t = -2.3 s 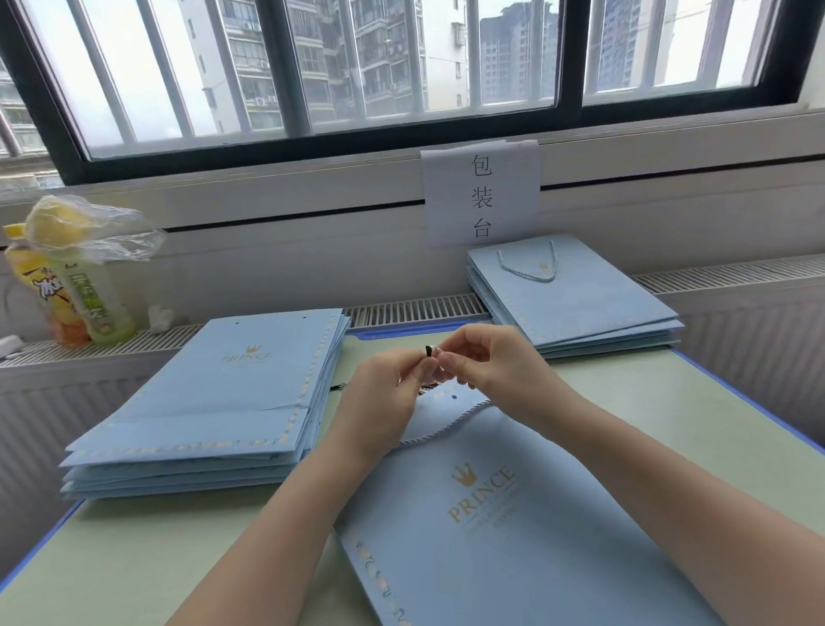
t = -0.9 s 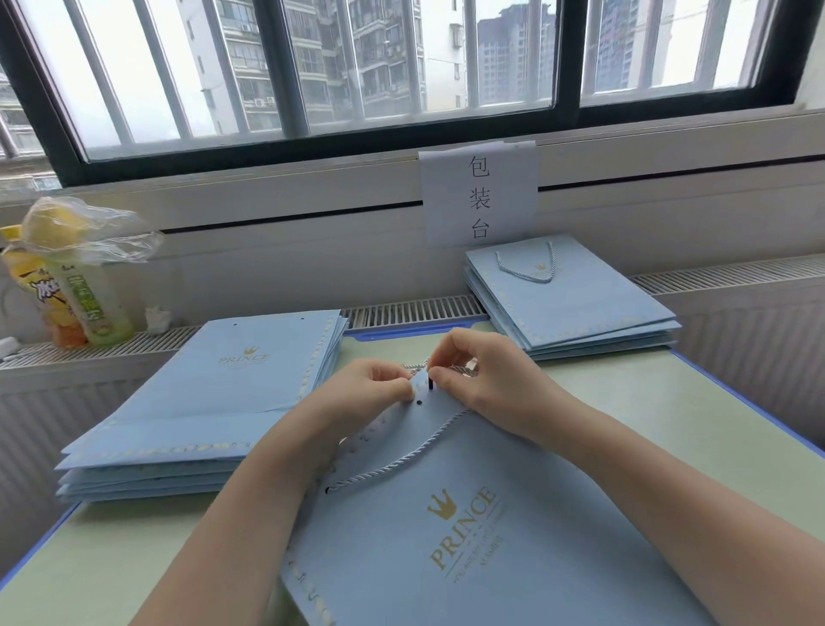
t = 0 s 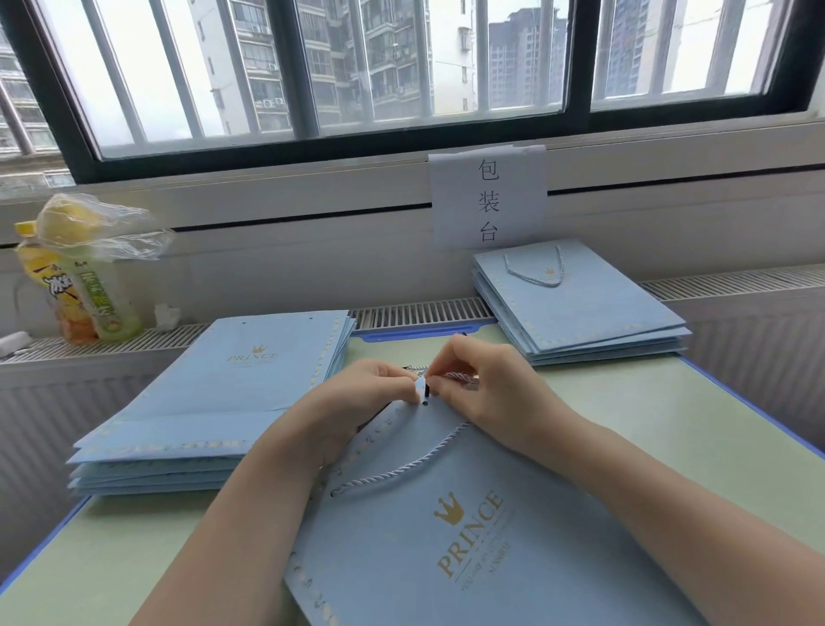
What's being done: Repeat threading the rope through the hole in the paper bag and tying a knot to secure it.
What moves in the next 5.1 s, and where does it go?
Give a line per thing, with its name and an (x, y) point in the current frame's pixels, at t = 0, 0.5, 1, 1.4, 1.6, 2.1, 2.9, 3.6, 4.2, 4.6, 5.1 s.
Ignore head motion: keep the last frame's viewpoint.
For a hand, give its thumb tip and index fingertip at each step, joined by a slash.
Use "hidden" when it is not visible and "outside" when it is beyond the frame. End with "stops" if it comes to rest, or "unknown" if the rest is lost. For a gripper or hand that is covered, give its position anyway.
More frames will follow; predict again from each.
light blue PRINCE paper bag: (496, 542) (499, 546) (503, 545) (502, 537) (539, 496) (501, 441) (417, 292) (396, 330) (369, 344) (360, 333) (385, 340)
twisted blue-white rope handle: (447, 440) (442, 441) (447, 441) (463, 421) (520, 371) (510, 350) (404, 247) hidden hidden hidden hidden
twisted blue-white rope handle: hidden hidden hidden hidden hidden hidden hidden hidden (475, 410) (495, 330) (528, 278)
left hand: (418, 403)/(440, 413) (421, 405)/(442, 397) (437, 392)/(429, 397) (418, 376)/(425, 373) (414, 362)/(408, 376) (351, 319)/(346, 342) (295, 328)/(260, 311) (356, 314)/(388, 317) (334, 337)/(338, 331) (325, 327)/(326, 317) (333, 317)/(354, 316)
right hand: (429, 381)/(428, 378) (427, 387)/(429, 388) (427, 399)/(424, 393) (451, 349)/(448, 354) (544, 293)/(527, 289) (537, 298)/(522, 286) (505, 292)/(494, 276) (472, 353)/(425, 328) (473, 410)/(494, 414) (501, 316)/(502, 329) (551, 254)/(547, 262)

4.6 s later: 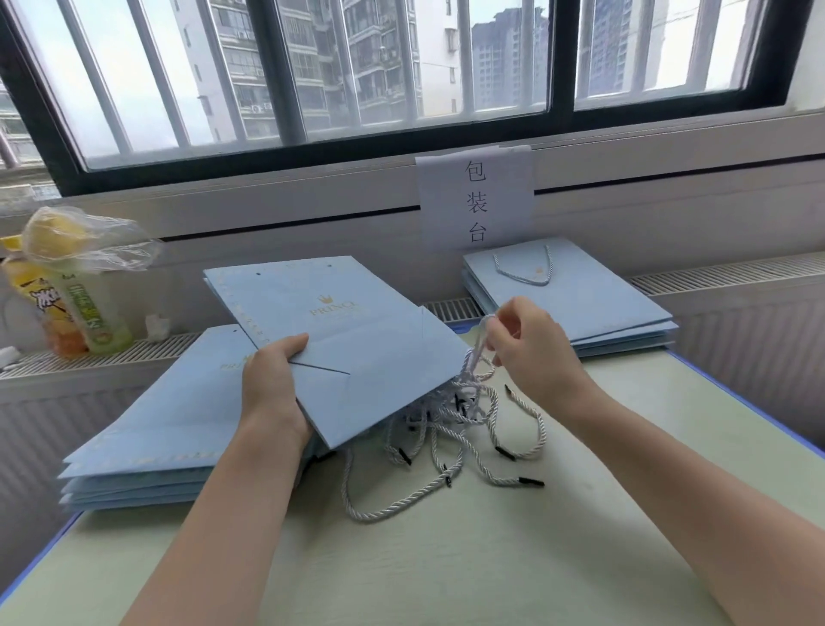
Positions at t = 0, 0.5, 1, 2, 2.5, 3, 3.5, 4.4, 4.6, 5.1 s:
light blue PRINCE paper bag: (348, 338) (373, 345) (468, 403) (521, 493) stops
twisted blue-white rope handle: (483, 330) (513, 279) (533, 301) (413, 378) (471, 321) (446, 351) (472, 315) (476, 332) (487, 398) (498, 434)
left hand: (314, 334)/(315, 323) (322, 323)/(343, 321) (365, 306)/(402, 315) (437, 376)/(444, 353) (407, 342)/(424, 353) (446, 373)/(434, 345) (412, 350)/(433, 370) (405, 360)/(431, 374) (401, 370)/(427, 373) (442, 368)/(442, 386)
right hand: (489, 316)/(491, 329) (534, 254)/(530, 262) (536, 295)/(519, 311) (430, 360)/(412, 367) (495, 316)/(474, 320) (453, 340)/(432, 347) (498, 308)/(475, 308) (473, 334)/(441, 340) (446, 355)/(423, 353) (429, 361)/(430, 370)

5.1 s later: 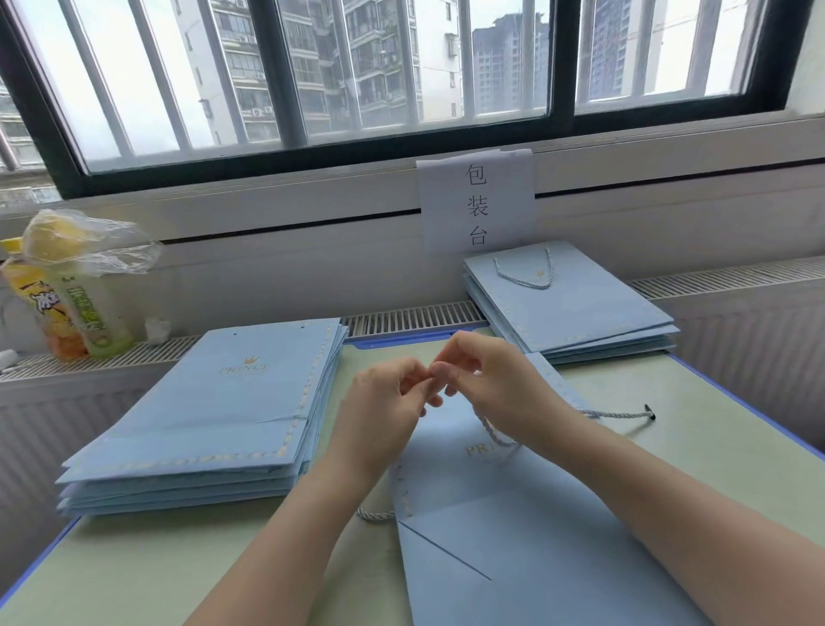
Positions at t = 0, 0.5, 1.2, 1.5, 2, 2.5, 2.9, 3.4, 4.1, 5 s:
light blue PRINCE paper bag: (522, 499) (522, 499) (537, 507) (533, 514) (526, 514) (526, 514) (525, 516) (517, 532) (524, 517) (530, 529)
twisted blue-white rope handle: (500, 439) (495, 430) (503, 419) (576, 418) (565, 423) (579, 424) (574, 428) (594, 442) (432, 375) (454, 358)
left hand: (443, 372)/(443, 390) (435, 364)/(441, 374) (417, 387)/(407, 387) (421, 391)/(414, 372) (418, 387)/(421, 379) (411, 379)/(416, 376) (396, 354)/(398, 386) (399, 342)/(388, 398) (409, 374)/(385, 400) (412, 368)/(426, 362)
right hand: (431, 365)/(432, 374) (433, 363)/(440, 368) (433, 354)/(442, 363) (428, 373)/(431, 377) (418, 383)/(425, 387) (429, 381)/(436, 384) (423, 391)/(425, 392) (399, 408)/(408, 404) (440, 345)/(440, 351) (454, 327)/(446, 322)

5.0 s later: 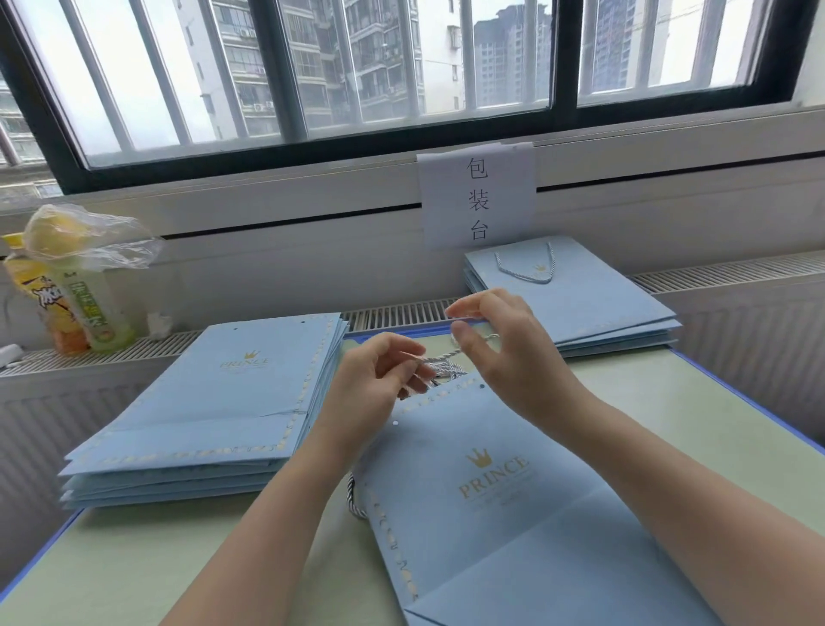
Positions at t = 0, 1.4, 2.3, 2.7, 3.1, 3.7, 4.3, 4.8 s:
light blue PRINCE paper bag: (528, 523) (521, 517) (511, 508) (511, 499) (507, 495) (502, 496) stops
twisted blue-white rope handle: (454, 352) (548, 383) (552, 389) (559, 385) (570, 406) (561, 411) (557, 412) (557, 418)
left hand: (411, 362)/(425, 357) (409, 370)/(400, 399) (380, 337)/(379, 376) (400, 331)/(397, 369) (407, 344)/(396, 368) stops
right hand: (454, 321)/(445, 316) (415, 381)/(422, 383) (406, 372)/(415, 376) (404, 368)/(415, 372) (421, 333)/(430, 349) (411, 336)/(425, 351) (406, 340)/(420, 352) (399, 348)/(417, 359)

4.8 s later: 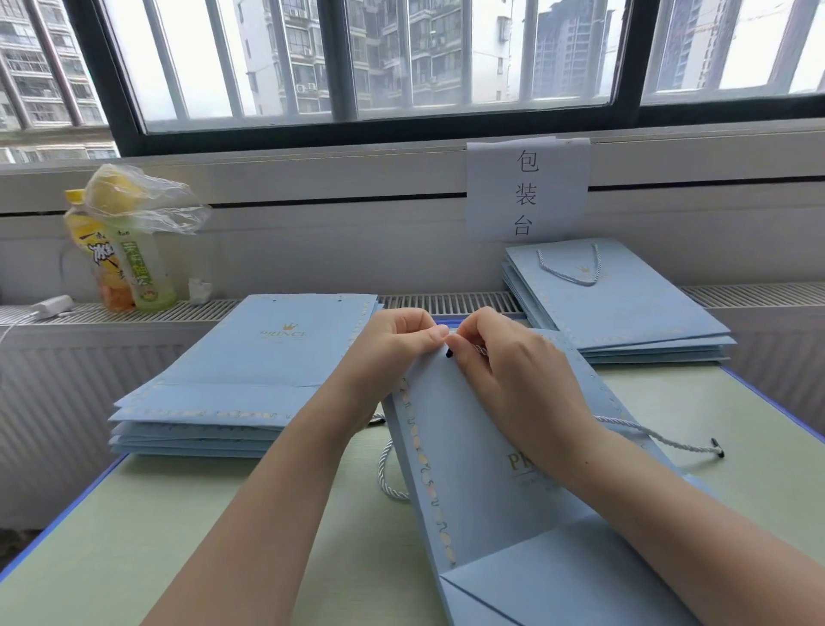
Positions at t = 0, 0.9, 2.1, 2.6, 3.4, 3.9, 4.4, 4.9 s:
light blue PRINCE paper bag: (544, 493) (552, 498) (566, 523) (558, 526) (558, 552) stops
twisted blue-white rope handle: (608, 421) (657, 440) (532, 292) (523, 363) (509, 409) (525, 442) (517, 430) (508, 432)
left hand: (455, 329)/(440, 350) (443, 333)/(426, 361) (429, 394)/(441, 388) (465, 344)/(450, 368) (472, 348)/(474, 354) (482, 354)/(464, 348) (469, 385)/(470, 391) (440, 411)/(477, 395)
right hand: (449, 333)/(463, 347) (447, 362)/(459, 363) (579, 293)/(558, 245) (524, 296)/(500, 285) (509, 326)/(492, 328) (473, 347)/(476, 356) (481, 378)/(492, 386) (471, 386)/(468, 390)

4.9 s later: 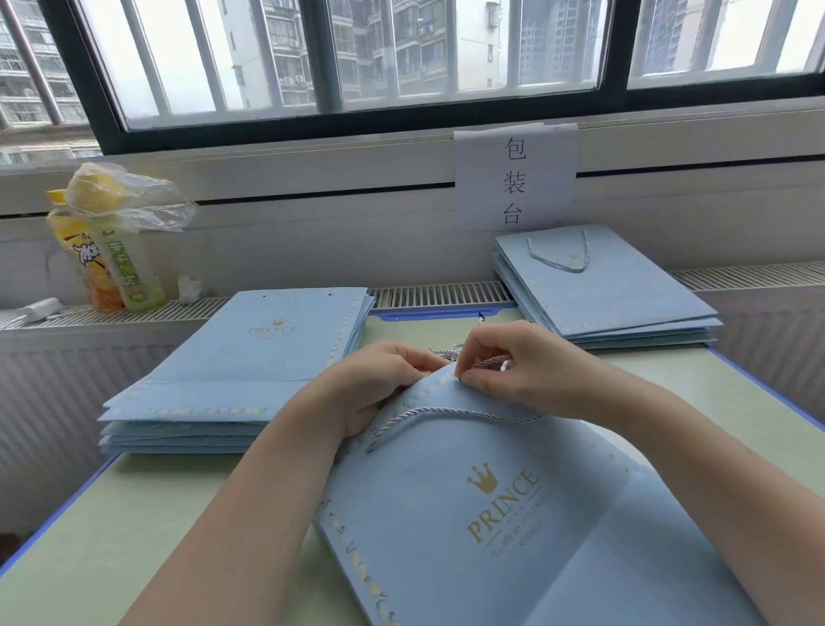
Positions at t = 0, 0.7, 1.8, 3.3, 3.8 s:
light blue PRINCE paper bag: (541, 529) (541, 534) (550, 500) (432, 276) (418, 241)
twisted blue-white rope handle: (496, 418) (493, 425) (515, 312) (449, 230) (358, 214)
left hand: (429, 400)/(465, 383) (437, 382)/(454, 378) (457, 364)/(446, 387) (322, 276)/(340, 273) (306, 249)/(387, 250)
right hand: (459, 374)/(455, 378) (454, 377)/(451, 376) (527, 272)/(515, 270) (514, 300)/(510, 298) (525, 279)/(501, 272)

